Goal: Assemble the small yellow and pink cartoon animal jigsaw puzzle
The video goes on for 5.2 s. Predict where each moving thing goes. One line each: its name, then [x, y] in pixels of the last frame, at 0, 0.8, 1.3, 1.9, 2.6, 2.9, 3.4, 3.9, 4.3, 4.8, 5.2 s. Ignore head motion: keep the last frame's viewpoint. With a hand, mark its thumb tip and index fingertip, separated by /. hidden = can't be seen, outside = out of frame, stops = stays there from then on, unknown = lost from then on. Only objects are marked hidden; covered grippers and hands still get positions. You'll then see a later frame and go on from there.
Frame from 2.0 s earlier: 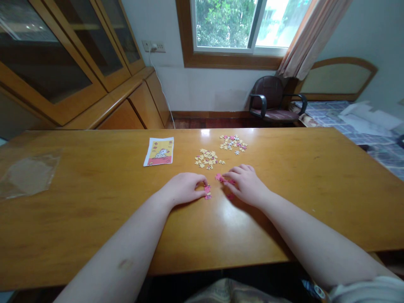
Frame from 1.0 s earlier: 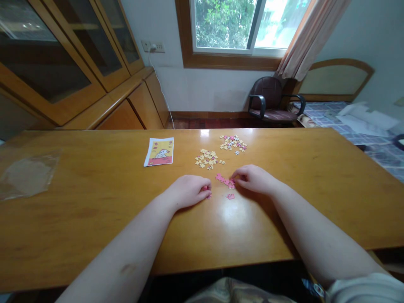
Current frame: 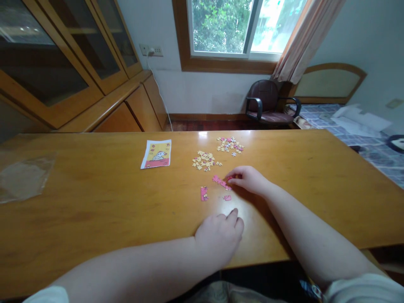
left hand: [239, 236]/[236, 224] [235, 230]/[230, 212] [236, 231]/[230, 214] [236, 229]/[230, 211] [235, 225]/[230, 215] [239, 229]/[237, 213] [240, 232]/[236, 210] [239, 231]/[235, 210] [239, 230]/[234, 210] [244, 234]/[235, 207] [245, 236]/[236, 208]
right hand: [228, 182]/[226, 180] [226, 189]/[225, 189] [228, 191]/[225, 192] [229, 185]/[228, 185] [231, 182]/[228, 182] [232, 182]/[230, 182] [232, 181]/[231, 181] [232, 183]/[229, 183] [232, 181]/[233, 182] [227, 185]/[228, 187] [227, 186]/[227, 188]

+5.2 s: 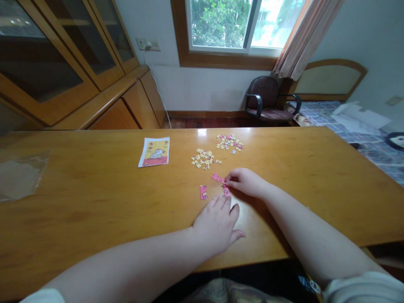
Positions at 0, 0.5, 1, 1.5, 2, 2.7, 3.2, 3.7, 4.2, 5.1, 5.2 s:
left hand: [245, 235]/[236, 206] [246, 234]/[236, 206] [247, 236]/[236, 207] [246, 235]/[235, 206] [244, 231]/[233, 205] [242, 233]/[235, 212] [236, 221]/[230, 215] [221, 189]/[221, 180] [223, 193]/[218, 192] stops
right hand: [227, 184]/[227, 186] [227, 184]/[226, 185] [227, 184]/[227, 186] [227, 186]/[225, 181] [227, 178]/[228, 177] [230, 176]/[229, 177] [231, 177]/[230, 177] [224, 186]/[226, 180] [226, 187]/[230, 182] [228, 191]/[229, 186] [228, 191]/[230, 186]

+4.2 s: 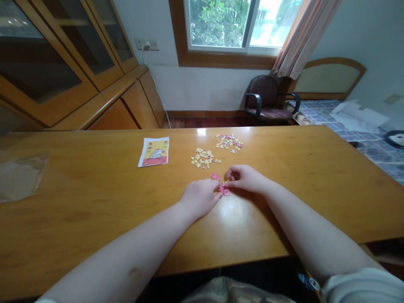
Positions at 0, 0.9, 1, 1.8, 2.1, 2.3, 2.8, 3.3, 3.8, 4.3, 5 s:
pink rectangular puzzle section: [203, 191] [203, 191] [203, 191] [203, 191] [203, 191] [203, 191] [205, 188] [207, 185] stops
pink patterned puzzle corner section: [225, 190] [224, 190] [224, 190] [225, 190] [224, 190] [224, 190] [225, 188] [226, 185] [227, 182] hidden hidden
left hand: [222, 192]/[218, 191] [222, 194]/[218, 193] [222, 194]/[218, 194] [224, 210]/[221, 197] [223, 210]/[220, 196] [223, 210]/[220, 200] [207, 196]/[202, 190] [209, 192]/[204, 188] [213, 186]/[209, 181] [209, 174]/[210, 176] [207, 179]/[207, 175]
right hand: [226, 186]/[229, 181] [227, 190]/[229, 185] [227, 190]/[229, 185] [227, 190]/[229, 185] [228, 190]/[230, 186] [228, 190]/[230, 185] [229, 187]/[229, 184] [230, 183]/[227, 183] [225, 180]/[222, 178] [215, 184]/[217, 182] [217, 185]/[218, 184]

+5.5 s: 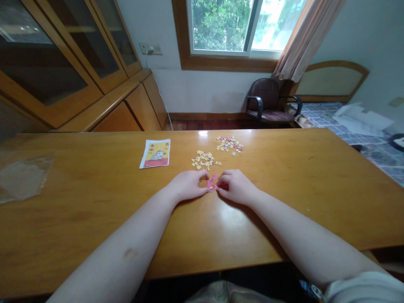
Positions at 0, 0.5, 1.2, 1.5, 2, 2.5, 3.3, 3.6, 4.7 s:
right hand: [219, 189]/[220, 189] [215, 193]/[218, 189] [219, 189]/[218, 188] [217, 190]/[215, 190] [216, 192]/[215, 193] [218, 182]/[215, 178] [217, 181]/[220, 180] [218, 182]/[221, 182] [217, 187]/[217, 185]

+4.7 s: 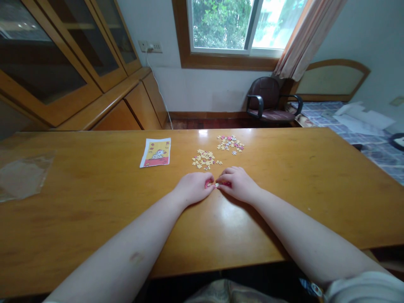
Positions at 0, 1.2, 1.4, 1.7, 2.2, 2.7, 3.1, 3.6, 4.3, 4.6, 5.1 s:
left hand: [215, 185]/[212, 184] [217, 184]/[217, 185] [217, 185]/[216, 185] [217, 184]/[215, 183] [214, 188]/[211, 187] [216, 187]/[212, 186] [216, 188]/[215, 187] [215, 190]/[215, 190] [214, 186]/[213, 180] [211, 189]/[207, 177] [210, 190]/[206, 180]
right hand: [218, 186]/[217, 184] [220, 184]/[221, 185] [220, 185]/[220, 184] [221, 184]/[220, 181] [223, 187]/[222, 185] [223, 187]/[223, 186] [227, 185]/[224, 185] [229, 184]/[226, 187] [226, 180]/[227, 176] [229, 190]/[228, 174] [228, 189]/[227, 180]

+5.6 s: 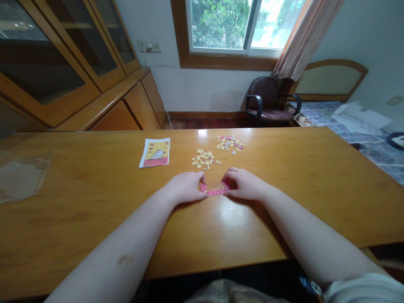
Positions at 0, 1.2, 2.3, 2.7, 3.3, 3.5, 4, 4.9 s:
left hand: [207, 194]/[203, 185] [192, 162]/[193, 162] [200, 159]/[203, 154] [201, 163]/[203, 155] [198, 162]/[201, 155] [195, 159]/[198, 157] [189, 158]/[194, 153] [195, 158]/[196, 150]
right hand: [226, 193]/[224, 184] [228, 167]/[227, 167] [216, 158]/[211, 152] [219, 157]/[212, 152] [222, 157]/[214, 155] [223, 156]/[215, 154] [224, 154]/[217, 152] [223, 152]/[217, 151]

